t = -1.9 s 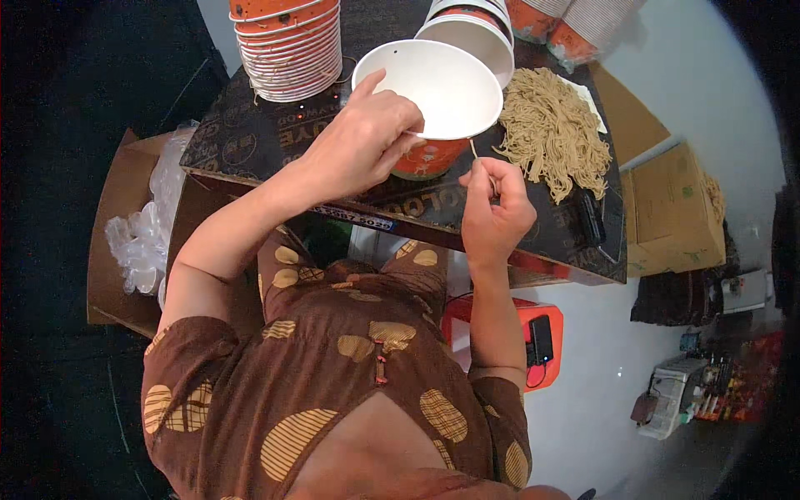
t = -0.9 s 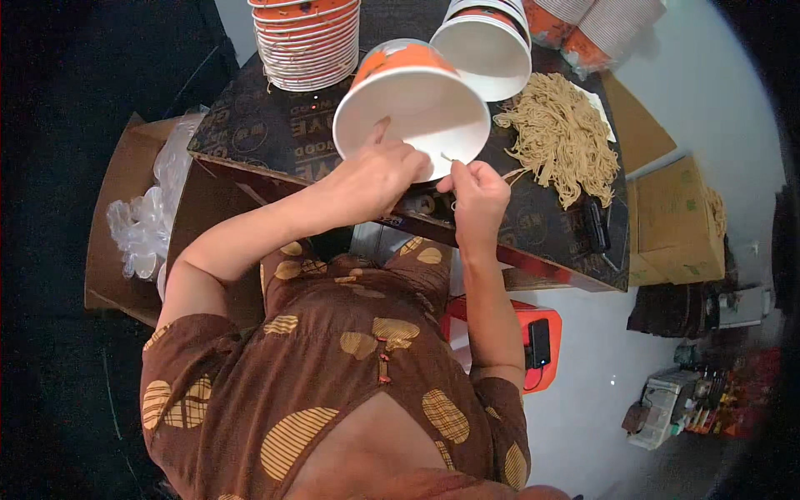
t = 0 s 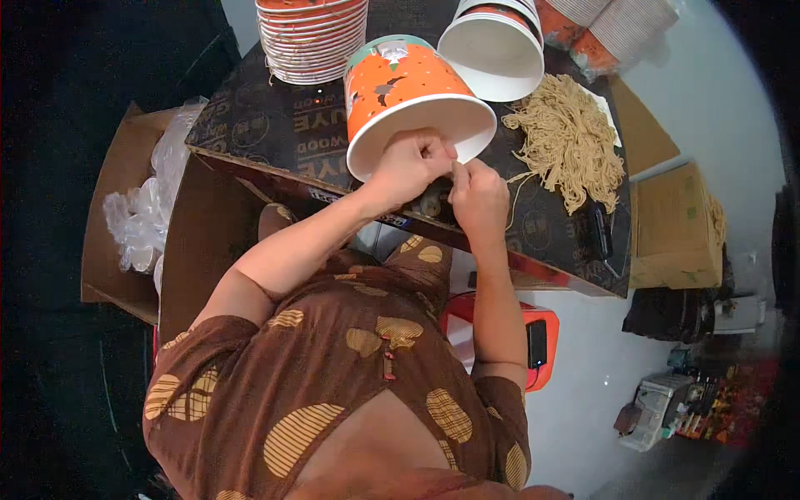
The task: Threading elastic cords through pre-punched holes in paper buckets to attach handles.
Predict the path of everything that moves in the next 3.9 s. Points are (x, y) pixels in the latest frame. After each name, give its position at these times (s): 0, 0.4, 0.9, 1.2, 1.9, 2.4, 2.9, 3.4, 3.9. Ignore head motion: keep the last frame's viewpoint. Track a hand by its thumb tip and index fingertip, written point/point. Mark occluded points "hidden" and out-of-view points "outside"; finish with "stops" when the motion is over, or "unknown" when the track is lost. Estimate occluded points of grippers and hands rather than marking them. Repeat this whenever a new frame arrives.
orange Halloween paper bucket: (416, 105) (420, 106) (428, 104) (434, 105) (438, 106) (438, 107) (428, 104) stops
tan elastic cord: (510, 187) (512, 193) (433, 219) (408, 233) (420, 212) (430, 202) (431, 196) stops
left hand: (447, 159)/(443, 165) (455, 164)/(452, 167) (458, 172)/(452, 169) (454, 170)/(450, 170) (454, 165)/(451, 168) (451, 171)/(449, 174) stops
right hand: (457, 164)/(460, 178) (463, 180)/(464, 188) (423, 244)/(428, 241) (466, 201)/(468, 188) (466, 175)/(467, 174) (455, 187)/(459, 183) (458, 179)/(467, 167) (451, 182)/(461, 172) (453, 178)/(461, 174)

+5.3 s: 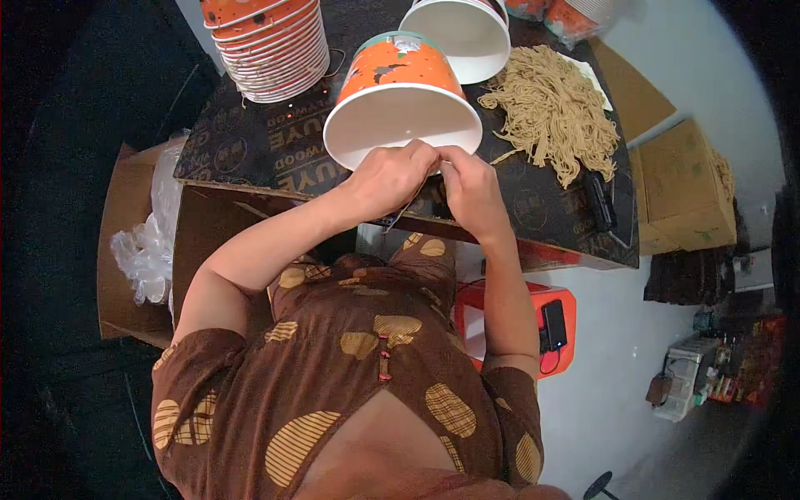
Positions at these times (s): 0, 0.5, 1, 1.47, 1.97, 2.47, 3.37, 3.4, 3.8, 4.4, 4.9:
orange Halloween paper bucket: (402, 100) (402, 101) (394, 100) (394, 101) (391, 88) (410, 82) stops
left hand: (432, 168)/(429, 156) (425, 165)/(421, 160) (413, 163)/(408, 167) (426, 166)/(413, 170) (424, 155)/(423, 150) (420, 146)/(427, 145) (412, 137)/(420, 143) (411, 136)/(419, 142) (412, 138)/(419, 145) (409, 136)/(418, 141) (422, 155)/(422, 149)
right hand: (446, 162)/(439, 150) (442, 168)/(446, 164) (449, 183)/(447, 174) (444, 177)/(438, 158) (444, 157)/(446, 154) (441, 158)/(444, 155) (429, 158)/(442, 155) (426, 160)/(440, 157) (441, 152)/(447, 146) (430, 154)/(437, 153) (440, 148)/(440, 156)

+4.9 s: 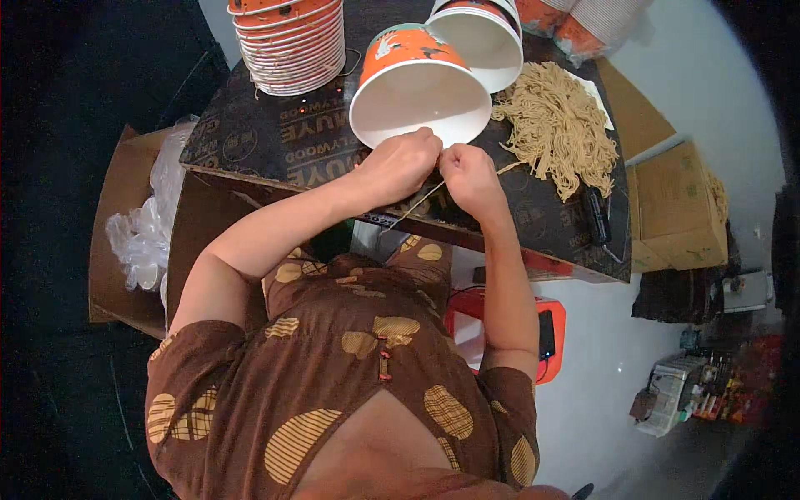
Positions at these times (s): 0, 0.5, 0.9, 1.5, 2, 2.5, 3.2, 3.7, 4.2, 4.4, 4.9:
orange Halloween paper bucket: (419, 86) (407, 97) (408, 99) (403, 99) (399, 99) stops
tan elastic cord: (432, 190) (442, 196) (430, 196) (434, 213) (433, 224) (433, 224) (431, 225) (436, 222) (438, 221) (437, 222) (439, 173)
left hand: (428, 160)/(429, 154) (436, 155)/(430, 163) (441, 150)/(436, 162) (440, 150)/(436, 164) (435, 148)/(435, 159) (424, 159)/(424, 152) (427, 157)/(422, 159) (421, 159)/(419, 164) (421, 159)/(420, 162) (423, 158)/(422, 164) (413, 149)/(411, 162)

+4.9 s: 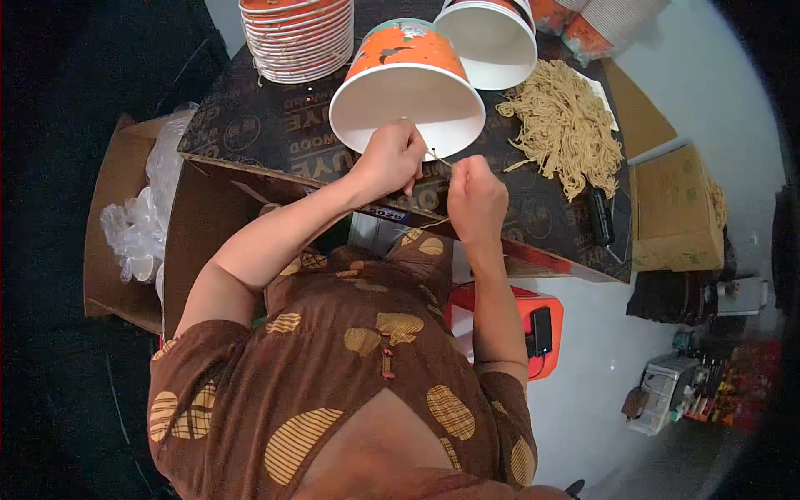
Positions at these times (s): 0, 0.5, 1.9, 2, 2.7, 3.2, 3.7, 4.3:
orange Halloween paper bucket: (406, 87) (431, 88) (392, 109) (389, 113) (399, 110) (398, 112) (380, 114) (398, 110)
tan elastic cord: (448, 169) (459, 222) (359, 212) (358, 215) (355, 216) (354, 219) (361, 195) (369, 191)
left hand: (422, 143)/(419, 156) (435, 179)/(438, 148) (380, 160)/(395, 174) (378, 161)/(394, 174) (386, 176)/(407, 197) (386, 172)/(402, 200) (382, 168)/(406, 171) (409, 196)/(416, 229)
right hand: (456, 164)/(462, 170) (500, 137)/(499, 134) (513, 222)/(507, 198) (516, 220)/(507, 197) (467, 205)/(466, 209) (446, 203)/(456, 204) (451, 187)/(441, 191) (449, 163)/(445, 175)

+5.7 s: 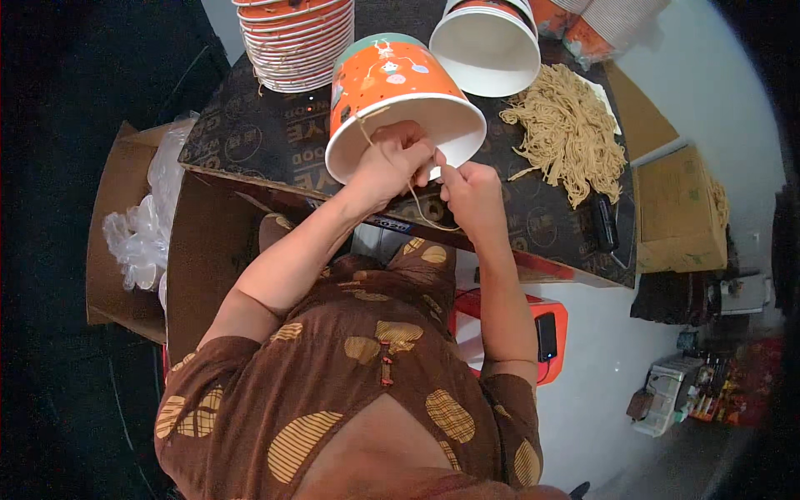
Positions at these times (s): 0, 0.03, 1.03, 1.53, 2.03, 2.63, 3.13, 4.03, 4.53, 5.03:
orange Halloween paper bucket: (401, 106) (402, 106) (418, 109) (415, 108) (422, 106) (422, 107) (424, 107) (426, 107) (426, 108) (419, 105)
tan elastic cord: (410, 186) (410, 186) (425, 182) (420, 175) (424, 171) (420, 177) (422, 187) (415, 190) (409, 190) (406, 185)
left hand: (434, 150)/(433, 164) (434, 149)/(433, 162) (446, 174)/(442, 173) (443, 167)/(443, 172) (443, 166)/(439, 172) (441, 180)/(435, 178) (442, 169)/(444, 162) (436, 173)/(440, 163) (437, 167)/(438, 163) (437, 167)/(435, 163)
right hand: (443, 165)/(445, 187) (443, 165)/(445, 188) (454, 171)/(456, 175) (459, 173)/(456, 157) (457, 175)/(457, 177) (458, 176)/(454, 168) (456, 178)/(457, 155) (453, 178)/(449, 162) (451, 174)/(453, 169) (445, 177)/(445, 161)

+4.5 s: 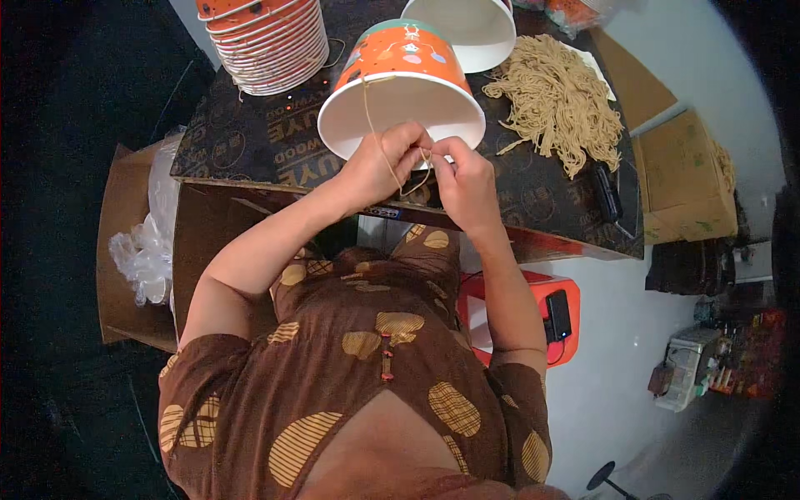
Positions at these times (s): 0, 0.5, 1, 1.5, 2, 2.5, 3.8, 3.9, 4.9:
tan elastic cord: (395, 176) (391, 172) (401, 174) (397, 176) (392, 171) (394, 165) (400, 169) (402, 168) (416, 151)
left hand: (421, 150)/(421, 146) (421, 149)/(417, 146) (420, 154)/(420, 143) (420, 152)/(420, 143) (416, 149)/(413, 153) (405, 145)/(397, 150) (430, 145)/(417, 159) (430, 142)/(418, 156) (425, 155)/(424, 154)
right hand: (436, 156)/(439, 150) (431, 159)/(429, 142) (438, 157)/(429, 139) (432, 155)/(431, 145) (436, 162)/(441, 160) (440, 179)/(445, 173) (427, 164)/(438, 173) (429, 166)/(439, 173) (441, 176)/(448, 174)

